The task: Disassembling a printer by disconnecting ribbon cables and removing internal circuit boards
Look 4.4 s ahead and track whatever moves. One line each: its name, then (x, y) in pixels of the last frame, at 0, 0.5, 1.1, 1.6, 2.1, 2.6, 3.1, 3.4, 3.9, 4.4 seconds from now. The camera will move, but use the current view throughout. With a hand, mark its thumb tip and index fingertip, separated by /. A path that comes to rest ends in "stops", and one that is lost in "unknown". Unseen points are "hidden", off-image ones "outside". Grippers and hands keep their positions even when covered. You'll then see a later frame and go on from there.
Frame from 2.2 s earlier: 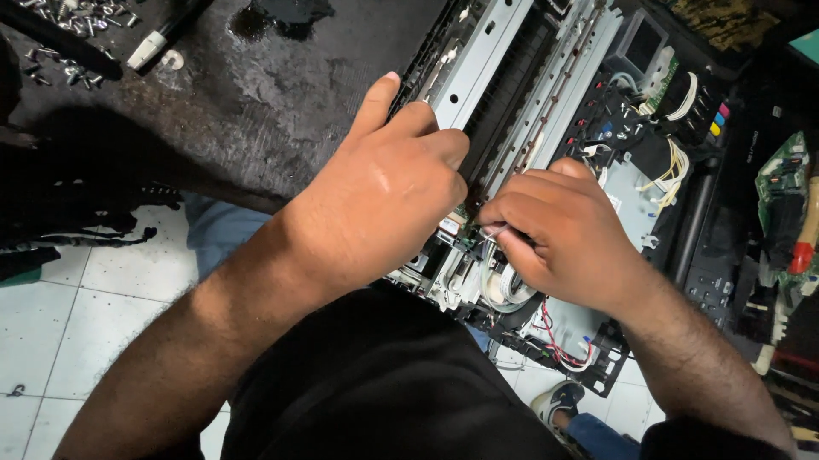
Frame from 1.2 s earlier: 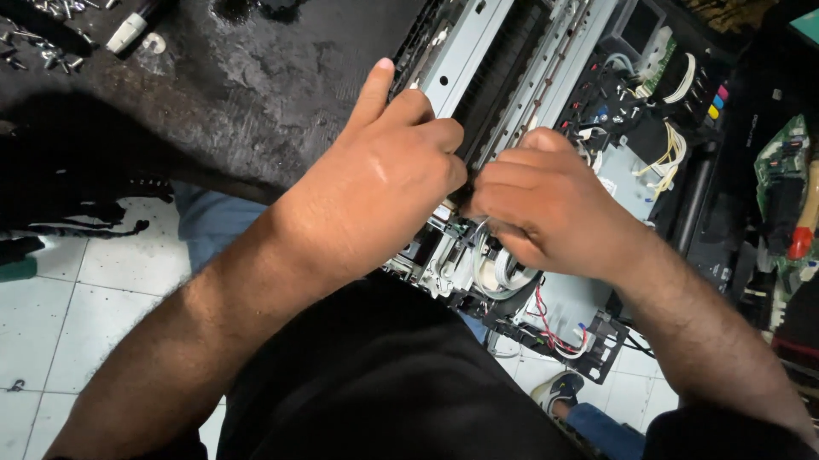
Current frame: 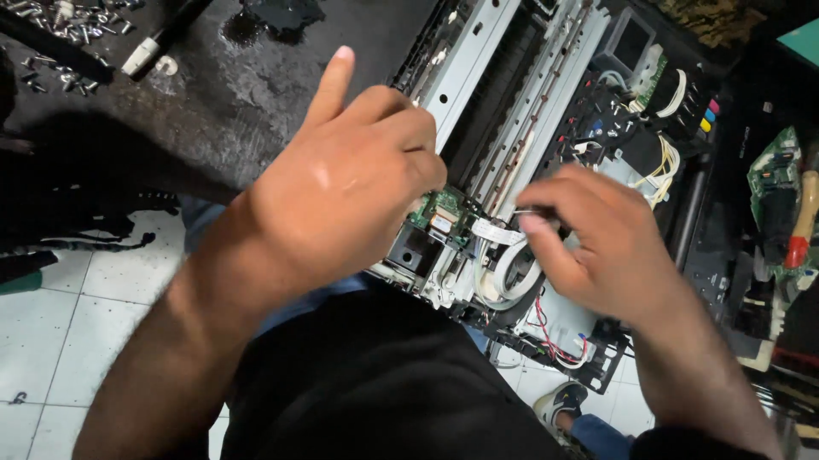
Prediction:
metal tweezers: (532, 212) (491, 266) (475, 234) (482, 240) (465, 251) (479, 255) (481, 259) (502, 263) (513, 270) (523, 260)
small green circuit board with white ribbon cable: (443, 211) (454, 214) (451, 213) (450, 213) (456, 213) (472, 218) (472, 221) (467, 228) (465, 227) (459, 215)
left hand: (387, 177)/(423, 189) (388, 184)/(421, 205) (386, 175)/(415, 212) (394, 177)/(425, 205) (381, 174)/(423, 204) (440, 213)/(437, 227) (436, 215)/(433, 231) (427, 209)/(447, 217) (424, 207)/(436, 224) (414, 202)/(428, 217)
right hand: (525, 216)/(518, 207) (498, 286)/(496, 261) (492, 246)/(493, 242) (489, 249)/(488, 236) (484, 252)/(479, 242) (476, 257)/(486, 270) (501, 244)/(500, 254) (483, 251)/(491, 221) (497, 243)/(509, 240) (508, 237)/(516, 232)

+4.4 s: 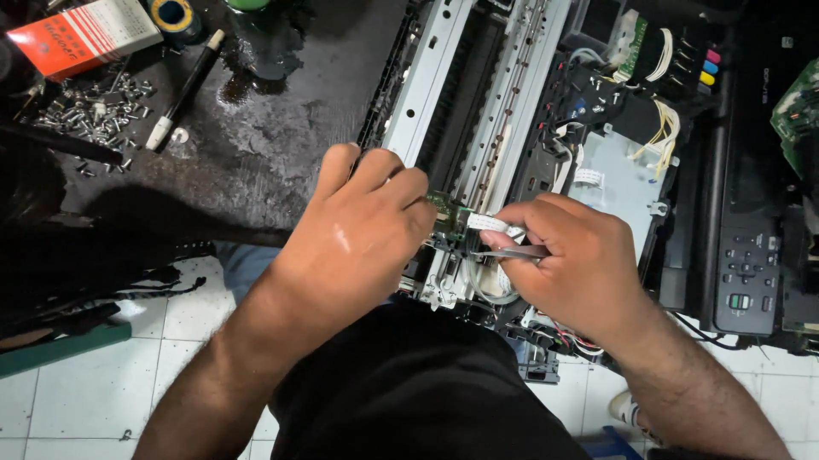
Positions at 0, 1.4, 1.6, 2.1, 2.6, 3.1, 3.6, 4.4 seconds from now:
metal tweezers: (512, 253) (717, 317) (699, 306) (661, 338) (642, 248) (692, 221) (687, 181) (664, 270)
small green circuit board with white ribbon cable: (445, 218) (629, 247) (621, 225) (596, 202) (596, 202) (659, 191) (664, 167) (610, 238)
left hand: (391, 214)/(406, 226) (297, 385)/(304, 329) (303, 382)/(309, 326) (300, 383)/(311, 326) (296, 382)/(305, 326) (295, 384)/(301, 328) (294, 368)/(301, 328) (289, 393)/(296, 336)
right hand: (494, 233)/(500, 226) (671, 267)/(686, 263) (659, 261)/(672, 254) (636, 296)/(651, 291) (598, 252)/(612, 177) (654, 204)/(650, 194) (654, 187)/(656, 195) (632, 263)/(646, 251)

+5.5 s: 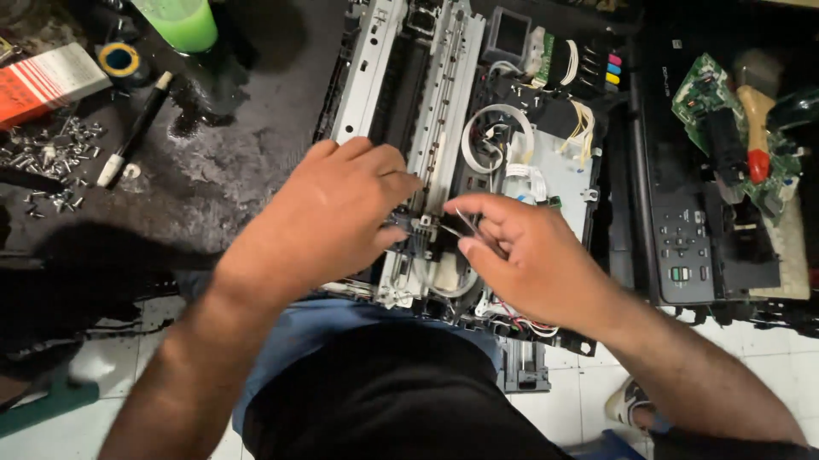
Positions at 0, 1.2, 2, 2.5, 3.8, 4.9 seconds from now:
metal tweezers: (466, 227) (514, 249) (495, 248) (495, 247) (546, 196) (557, 210)
left hand: (404, 236)/(418, 189) (408, 241)/(364, 160) (409, 236)/(370, 170) (409, 235)/(368, 177) (400, 241)/(376, 174) (448, 235)/(444, 183)
right hand: (462, 242)/(442, 212) (441, 238)/(425, 217) (437, 240)/(433, 207) (432, 236)/(431, 206) (565, 180)/(552, 146) (577, 207)/(572, 166)

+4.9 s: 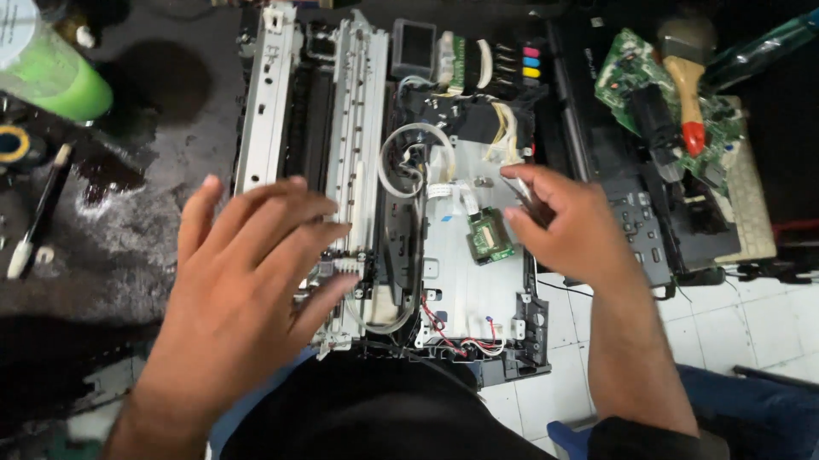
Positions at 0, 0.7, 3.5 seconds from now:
metal tweezers: (525, 197) (460, 277) (472, 290)
left hand: (358, 283)/(340, 234) outside (313, 368)/(327, 357)
right hand: (511, 215)/(501, 173) (465, 298)/(454, 258) (716, 176)/(740, 169)

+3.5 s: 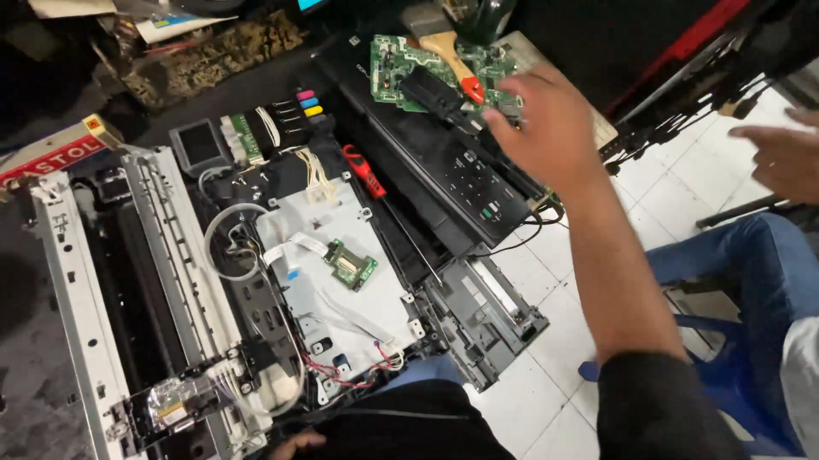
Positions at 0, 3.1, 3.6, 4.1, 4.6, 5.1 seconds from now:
left hand: (315, 459)/(325, 439) outside/(626, 397) outside/(533, 409) outside (190, 435)/(163, 373) (205, 405)/(176, 361)

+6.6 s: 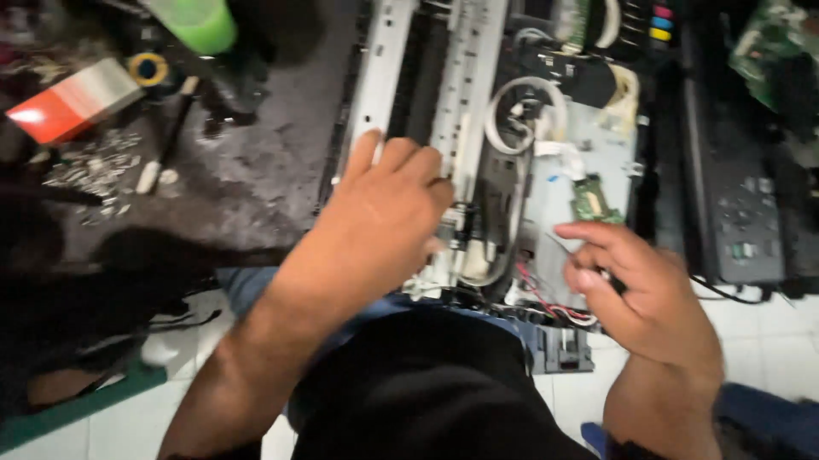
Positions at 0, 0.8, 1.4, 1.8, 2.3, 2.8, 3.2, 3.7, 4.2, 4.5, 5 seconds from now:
metal tweezers: (582, 261) (480, 196) (488, 199) (487, 192) (672, 187) (705, 245) (676, 247) (660, 262) (630, 259) (627, 245) (603, 247)
clear ink tubes with white connector: (452, 217) (452, 217) (452, 213) (445, 215) (413, 255) (476, 219) (392, 36) (369, 16) (348, 65) (330, 107) (330, 107)
left hand: (437, 247)/(434, 203) (412, 206)/(426, 197) (399, 191)/(456, 187) (397, 188)/(452, 194) (374, 246)/(375, 274) (450, 189)/(448, 210) (331, 18)/(348, 36) (320, 5)/(343, 14) unknown
right hand: (584, 269)/(561, 231) (499, 198)/(480, 195) (498, 200)/(489, 196) (484, 202)/(486, 191) (640, 188)/(644, 181) (697, 243)/(694, 234) (670, 244)/(666, 238) (649, 261)/(646, 252) (618, 257)/(623, 246) (612, 247)/(610, 236) (584, 245)/(590, 234)

